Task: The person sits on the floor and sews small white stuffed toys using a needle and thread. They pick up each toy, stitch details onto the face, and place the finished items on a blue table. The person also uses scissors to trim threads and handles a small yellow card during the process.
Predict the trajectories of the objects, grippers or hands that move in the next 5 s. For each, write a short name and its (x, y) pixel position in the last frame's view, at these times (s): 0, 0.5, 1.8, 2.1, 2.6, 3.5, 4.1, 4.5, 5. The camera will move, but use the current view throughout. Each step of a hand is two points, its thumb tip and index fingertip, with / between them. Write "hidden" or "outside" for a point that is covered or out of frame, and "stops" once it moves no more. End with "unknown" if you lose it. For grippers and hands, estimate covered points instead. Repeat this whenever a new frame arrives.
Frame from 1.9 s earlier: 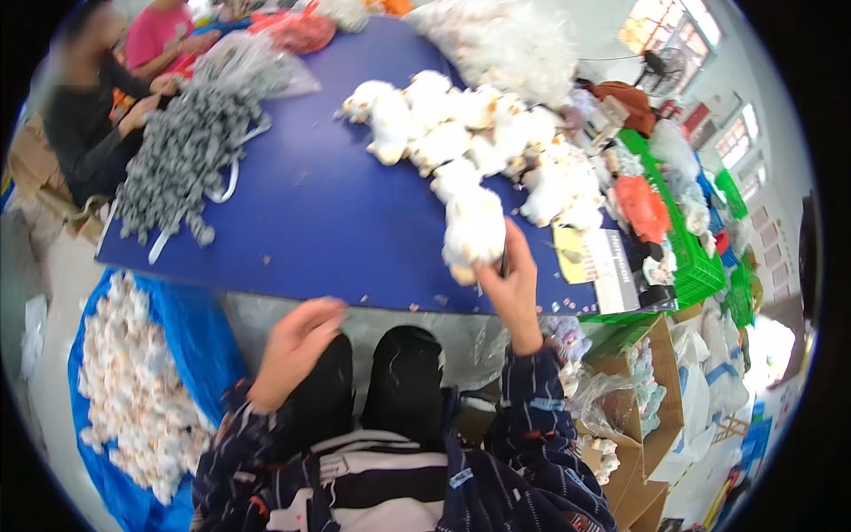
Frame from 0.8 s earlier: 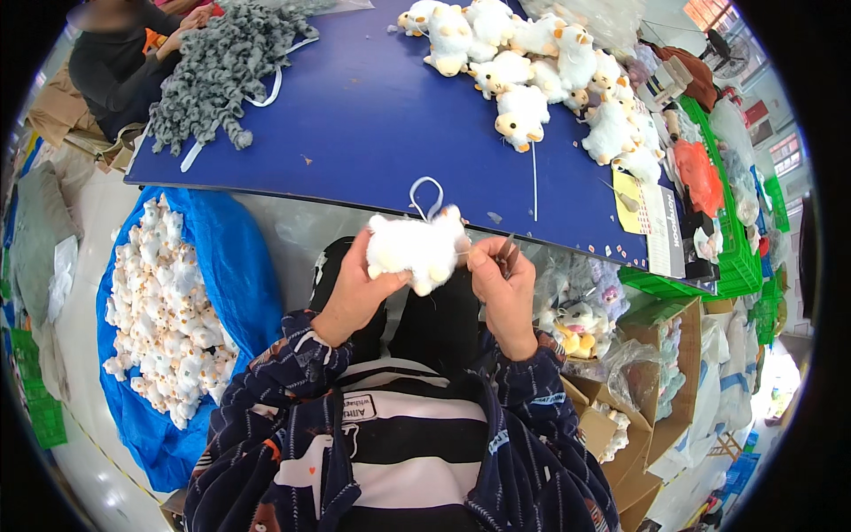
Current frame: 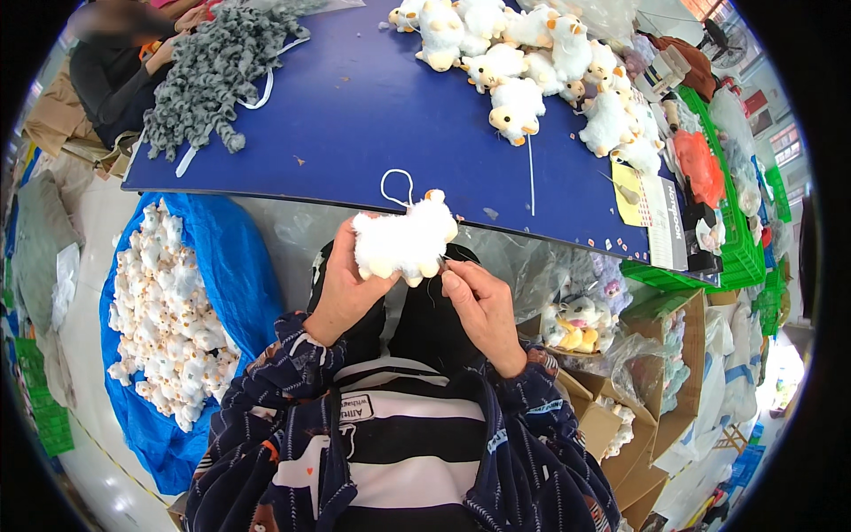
white plush goat toy: (404, 241) (416, 252) (416, 250) (420, 250) (417, 251) (409, 245) (410, 242) (430, 245) (406, 261)
dark metal thread snips: (449, 266) hidden (439, 280) (503, 285) (477, 291) (444, 266) (433, 285) (481, 264) (473, 284)
left hand: (397, 271)/(380, 220) (415, 293)/(399, 233) (417, 281)/(395, 249) (414, 272)/(393, 245) (415, 277)/(389, 247) (413, 280)/(382, 247) (404, 277)/(383, 247) (416, 295)/(407, 236) (406, 278)/(403, 244)
right hand: (445, 278)/(442, 265) (465, 272)/(466, 258) (432, 282)/(440, 266) (462, 284)/(465, 279) (449, 281)/(458, 269) (447, 279)/(450, 247) (425, 283)/(430, 265) (454, 264)/(466, 232) (439, 280)/(448, 257)

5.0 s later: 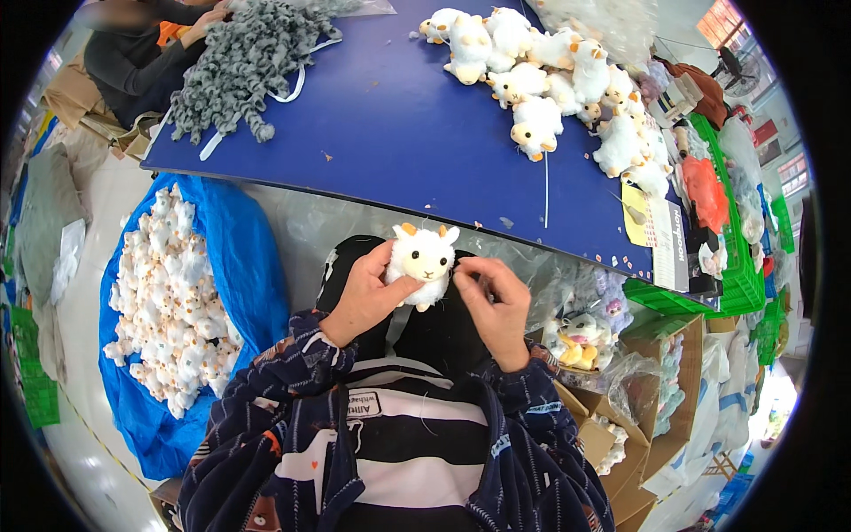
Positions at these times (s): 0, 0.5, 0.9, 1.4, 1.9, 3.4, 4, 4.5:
white plush goat toy: (423, 262) (434, 277) (424, 269) (423, 265) (419, 266) (431, 278) (431, 272) (237, 249)
dark metal thread snips: (487, 287) (496, 278) (524, 286) (455, 309) (450, 286) (483, 285) (469, 305) (536, 222)
left hand: (422, 278)/(420, 245) (429, 298)/(436, 264) (405, 287)/(420, 255) (408, 282)/(413, 246) (412, 287)/(410, 249) (435, 292)/(435, 258) (421, 294)/(429, 260) (232, 258)/(219, 219)
right hand: (454, 281)/(464, 260) (467, 277)/(470, 263) (480, 295)/(482, 307) (421, 318)/(425, 298) (445, 300)/(451, 267) (452, 276)/(459, 250) (445, 296)/(456, 270) (517, 211)/(528, 192)

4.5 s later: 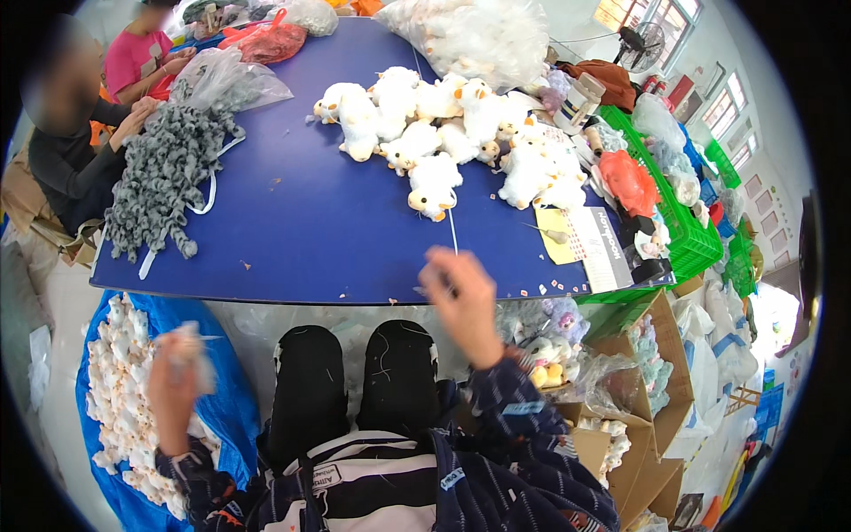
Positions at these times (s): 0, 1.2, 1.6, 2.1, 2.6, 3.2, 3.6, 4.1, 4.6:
white plush goat toy: (433, 185) (371, 336) (373, 341) (362, 333) (366, 328) (363, 335) (365, 333) (358, 328) (331, 265)
dark metal thread snips: (448, 282) (410, 351) (413, 343) (389, 353) (388, 347) (385, 349) (421, 330) (471, 303) (452, 253)
left hand: (188, 367)/(169, 334) (372, 367)/(342, 309) (361, 365)/(348, 330) (353, 355)/(324, 327) (357, 357)/(330, 327) (351, 357)/(330, 331) (359, 360)/(335, 331) (353, 355)/(340, 335) (341, 283)/(345, 256)
right hand: (428, 276)/(433, 257) (384, 345)/(388, 335) (389, 345)/(389, 345) (381, 362)/(383, 334) (386, 358)/(387, 334) (380, 357)/(384, 336) (384, 349)/(387, 331) (447, 306)/(439, 317) (440, 262)/(457, 242)

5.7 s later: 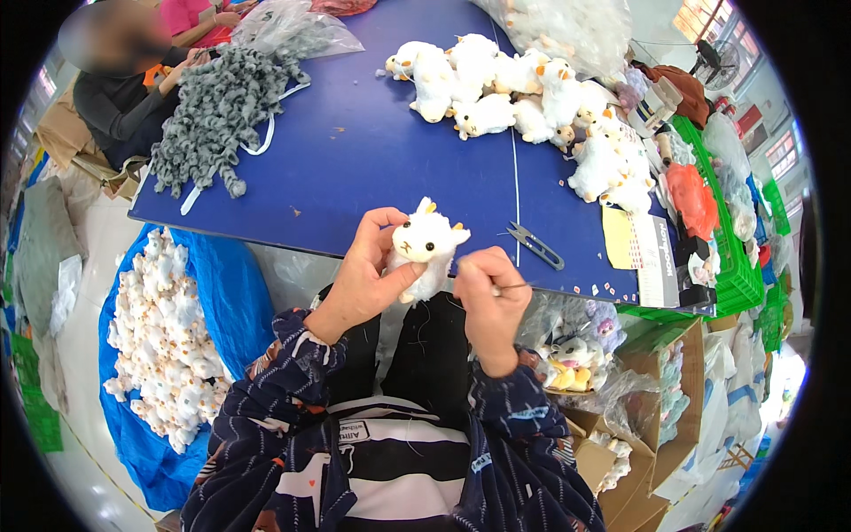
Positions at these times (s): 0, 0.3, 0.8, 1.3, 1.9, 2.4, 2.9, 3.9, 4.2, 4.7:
white plush goat toy: (425, 249) (431, 252) (402, 227) (385, 297) (370, 370) (375, 382) (375, 386) (377, 394) stops
long needle with small handle: (507, 287) (481, 284) (448, 279) hidden hidden hidden hidden hidden hidden hidden
left hand: (422, 266)/(407, 217) (411, 270)/(436, 243) (397, 280)/(404, 251) (376, 350)/(381, 323) (372, 403)/(374, 379) (369, 416)/(375, 397) (365, 424)/(374, 407) (367, 436)/(379, 421) stops
right hand: (454, 269)/(458, 264) (466, 262)/(467, 243) (423, 271)/(433, 253) (410, 359)/(408, 343) (401, 405)/(395, 391) (387, 413)/(391, 417) (383, 424)/(389, 427) (385, 434)/(390, 437) stops

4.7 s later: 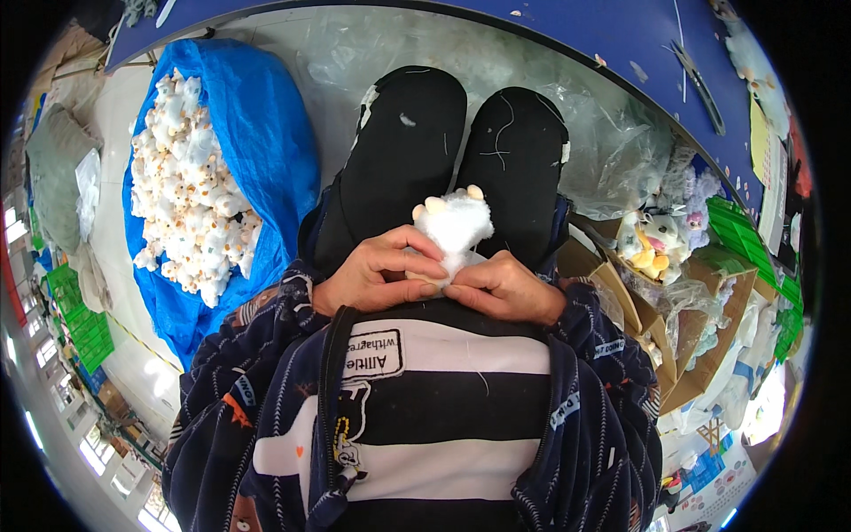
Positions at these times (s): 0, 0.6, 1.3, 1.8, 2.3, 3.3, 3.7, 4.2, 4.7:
left hand: (426, 293)/(444, 279) (426, 268)/(443, 257) (426, 259)/(444, 254) (424, 255)/(443, 251) (426, 253)/(444, 249) (427, 244)/(444, 242) (428, 246)/(446, 241) (431, 264)/(446, 248) (433, 280)/(448, 265)
right hand: (450, 296)/(456, 298) (458, 286)/(464, 284) (454, 281)/(456, 284) (451, 278)/(452, 281) (457, 279)/(459, 280) (446, 270)/(448, 284) (457, 276)/(462, 279) (456, 271)/(459, 275) (454, 284)/(461, 286)

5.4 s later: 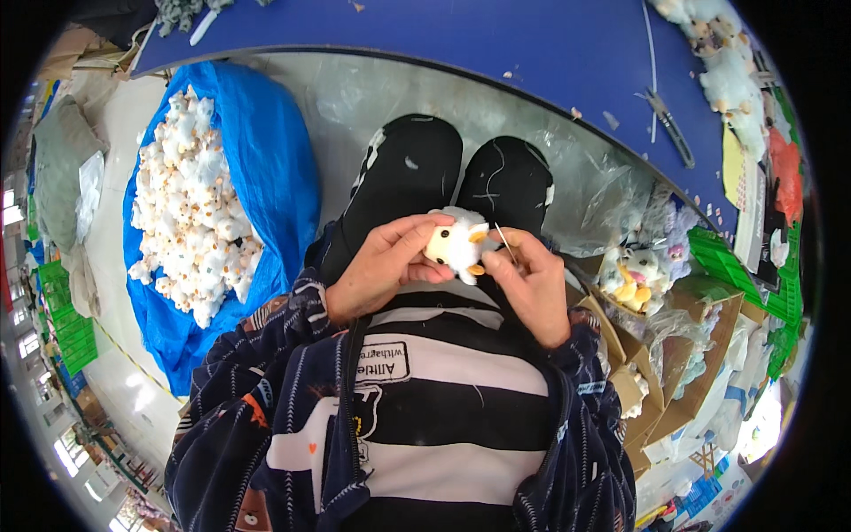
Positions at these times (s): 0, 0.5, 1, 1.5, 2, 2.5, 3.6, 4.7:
white plush goat toy: (457, 245) (468, 210) (485, 216) (486, 220) (517, 177) (498, 174) (468, 205) (474, 203)
dark metal thread snips: (670, 128) (670, 128) (670, 128) (670, 128) (670, 128) (670, 128) (495, 237) (506, 239)
long needle with small handle: (507, 247) (528, 284) (676, 226) (724, 202) (745, 191) (761, 214) stops
left hand: (427, 227)/(449, 224) (450, 242)/(460, 218) (440, 236)/(445, 225) (455, 240)/(462, 196) (490, 220)/(509, 144) (493, 219)/(493, 140) (453, 162)/(472, 173) (455, 221)/(456, 211)
right hand: (480, 257)/(486, 240) (488, 257)/(506, 218) (485, 253)/(500, 223) (666, 199)/(675, 180) (743, 201)/(745, 194) (684, 146)/(690, 132) (479, 241)/(485, 217) (477, 238)/(490, 218)

